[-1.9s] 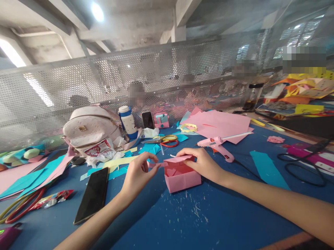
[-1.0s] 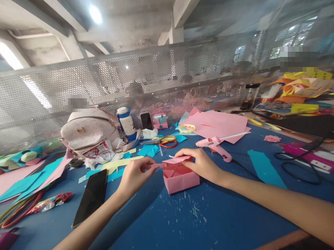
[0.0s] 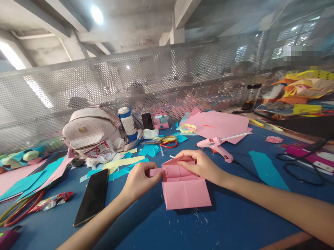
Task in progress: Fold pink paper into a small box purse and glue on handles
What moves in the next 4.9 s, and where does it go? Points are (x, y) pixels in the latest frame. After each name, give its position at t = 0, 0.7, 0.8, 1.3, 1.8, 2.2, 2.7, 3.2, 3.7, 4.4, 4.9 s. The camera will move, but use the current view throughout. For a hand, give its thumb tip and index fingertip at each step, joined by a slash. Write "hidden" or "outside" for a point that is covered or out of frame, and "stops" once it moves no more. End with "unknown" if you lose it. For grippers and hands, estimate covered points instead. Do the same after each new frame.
pink folded paper box: (185, 185) (185, 187) (185, 186) (186, 187) (186, 189) (186, 189) (186, 191) (185, 191) (185, 192) stops
pink paper strip: (156, 172) (156, 173) (156, 173) (156, 173) (156, 175) (158, 174) (159, 175) (151, 166) (154, 161) stops
left hand: (162, 170)/(154, 180) (165, 172)/(156, 182) (166, 174)/(156, 181) (166, 173)/(161, 184) (168, 175)/(162, 185) (167, 178)/(161, 178) (167, 174)/(161, 179) (169, 175)/(159, 182) (167, 174)/(162, 180) (168, 174)/(161, 182) (168, 175)/(163, 180)
right hand: (178, 161)/(174, 162) (178, 162)/(173, 163) (178, 162)/(173, 162) (178, 163)/(174, 163) (179, 164)/(174, 165) (178, 163)/(174, 164) (178, 165)/(174, 166) (178, 166)/(174, 166) (179, 166)/(173, 167) stops

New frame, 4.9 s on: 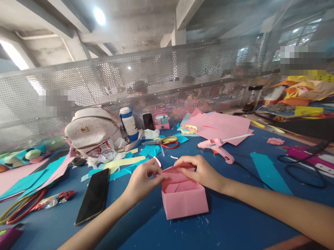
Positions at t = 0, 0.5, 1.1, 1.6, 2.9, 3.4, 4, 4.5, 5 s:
pink folded paper box: (184, 194) (187, 201) (170, 180) (169, 183) (166, 180) (168, 180) (167, 180) (168, 182) (169, 184)
pink paper strip: (157, 162) (168, 155) (163, 151) stops
pink paper strip: hidden hidden hidden hidden (188, 171) (179, 169) stops
left hand: (169, 175)/(165, 180) (170, 181)/(175, 184) (160, 163)/(159, 168) (156, 161)/(155, 165) (156, 159)/(154, 166) (160, 163)/(161, 167) (160, 159)/(156, 175) (158, 158)/(157, 175) (162, 161)/(156, 177)
right hand: (180, 168)/(175, 170) (181, 153)/(170, 151) (180, 163)/(173, 157) (183, 180)/(179, 184) (184, 165)/(184, 168) (180, 166)/(183, 169) (179, 168)/(185, 170) (178, 167)/(182, 168) (178, 167)/(181, 169)

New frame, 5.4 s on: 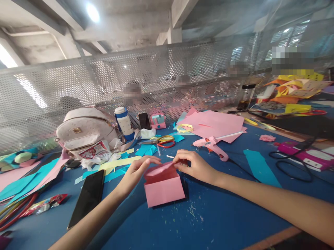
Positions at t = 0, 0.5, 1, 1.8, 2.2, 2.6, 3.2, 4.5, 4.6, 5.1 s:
pink folded paper box: (164, 185) (163, 185) (162, 184) (163, 184) (161, 184) (161, 183) (161, 183) (160, 182) (160, 182) (158, 179)
pink paper strip: (173, 165) hidden hidden hidden hidden (181, 180) (181, 180) (181, 180) (181, 180) (178, 179)
pink hot glue gun: (211, 144) (211, 144) (211, 144) (209, 152) (197, 162) (196, 162) (196, 162) (206, 145) stops
left hand: (152, 159)/(158, 169) (157, 170)/(158, 175) (156, 168)/(157, 172) (158, 166)/(160, 170) (158, 165)/(160, 167) (158, 164)/(159, 169) (158, 165)/(158, 170) (156, 164)/(153, 171) (156, 164)/(153, 171) (150, 160)/(147, 175)
right hand: (174, 164)/(175, 167) (174, 164)/(173, 165) (221, 159)/(230, 163) (206, 160)/(202, 159) (198, 171)/(204, 170) (197, 170)/(203, 169) (197, 170)/(202, 169) (216, 156)/(223, 158) (215, 160)/(214, 159) (177, 178)/(180, 178)

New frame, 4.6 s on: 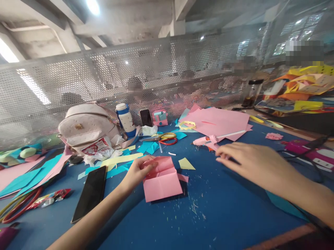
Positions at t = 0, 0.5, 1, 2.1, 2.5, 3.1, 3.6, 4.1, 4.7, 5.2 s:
pink paper strip: (183, 178) (181, 177) (177, 161) (177, 163) (176, 162) (176, 163) (176, 163) (175, 163) (173, 163) (172, 164)
left hand: (158, 161)/(154, 169) (152, 157)/(149, 172) (153, 159)/(153, 170) (153, 156)/(156, 172) (153, 157)/(151, 175) (155, 160)/(152, 174) (154, 160)/(155, 172) (155, 159)/(150, 174) (155, 157)/(152, 172) (154, 156)/(152, 172)
right hand: (218, 158)/(218, 157) (179, 176)/(182, 176) (182, 160)/(176, 160) (177, 159)/(181, 155) (176, 159)/(182, 155) (177, 162)/(182, 158) (176, 163)/(179, 159) (175, 162)/(177, 158) (174, 158)/(173, 159) (173, 162)/(178, 167)

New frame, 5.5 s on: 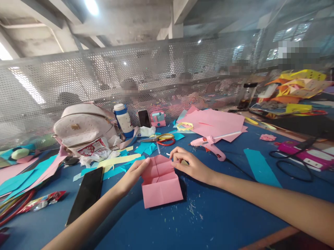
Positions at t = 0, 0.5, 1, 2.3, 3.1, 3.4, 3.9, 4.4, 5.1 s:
pink folded paper box: (161, 182) (162, 183) (161, 183) (164, 186) (164, 186) (167, 190) stops
pink paper strip: (171, 165) (171, 165) (171, 165) (175, 167) stops
left hand: (152, 157)/(157, 170) (153, 158)/(159, 168) (152, 158)/(157, 170) (153, 160)/(154, 174) (155, 161)/(151, 176) (157, 162)/(156, 177) (156, 162)/(153, 176) stops
right hand: (171, 162)/(180, 166) (170, 163)/(180, 167) (170, 164)/(179, 167) (169, 174)/(172, 166) (168, 176)/(174, 170) (169, 177)/(180, 171) (170, 175)/(182, 170) (176, 154)/(177, 157) (170, 171)/(173, 167)

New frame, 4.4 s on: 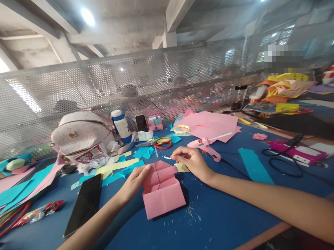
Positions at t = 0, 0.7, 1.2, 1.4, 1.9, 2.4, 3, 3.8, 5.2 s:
pink folded paper box: (162, 190) (164, 192) (160, 190) (162, 190) (160, 187) (158, 184) (158, 183) (162, 184) (165, 185)
pink paper strip: (174, 169) (172, 170) (174, 171) (174, 170) (176, 170) (170, 164) stops
left hand: (152, 164)/(149, 180) (151, 164)/(150, 178) (150, 164)/(146, 178) (150, 163)/(148, 178) (148, 162)/(149, 177) (145, 160)/(149, 172) (144, 160)/(151, 169) (147, 162)/(150, 176) (149, 163)/(155, 174)
right hand: (172, 157)/(173, 160) (166, 174)/(170, 169) (166, 183)/(165, 165) (169, 180)/(165, 164) (172, 159)/(178, 164) (174, 156)/(179, 162) (172, 163)/(173, 161) (168, 169)/(171, 170) (169, 165)/(171, 166)

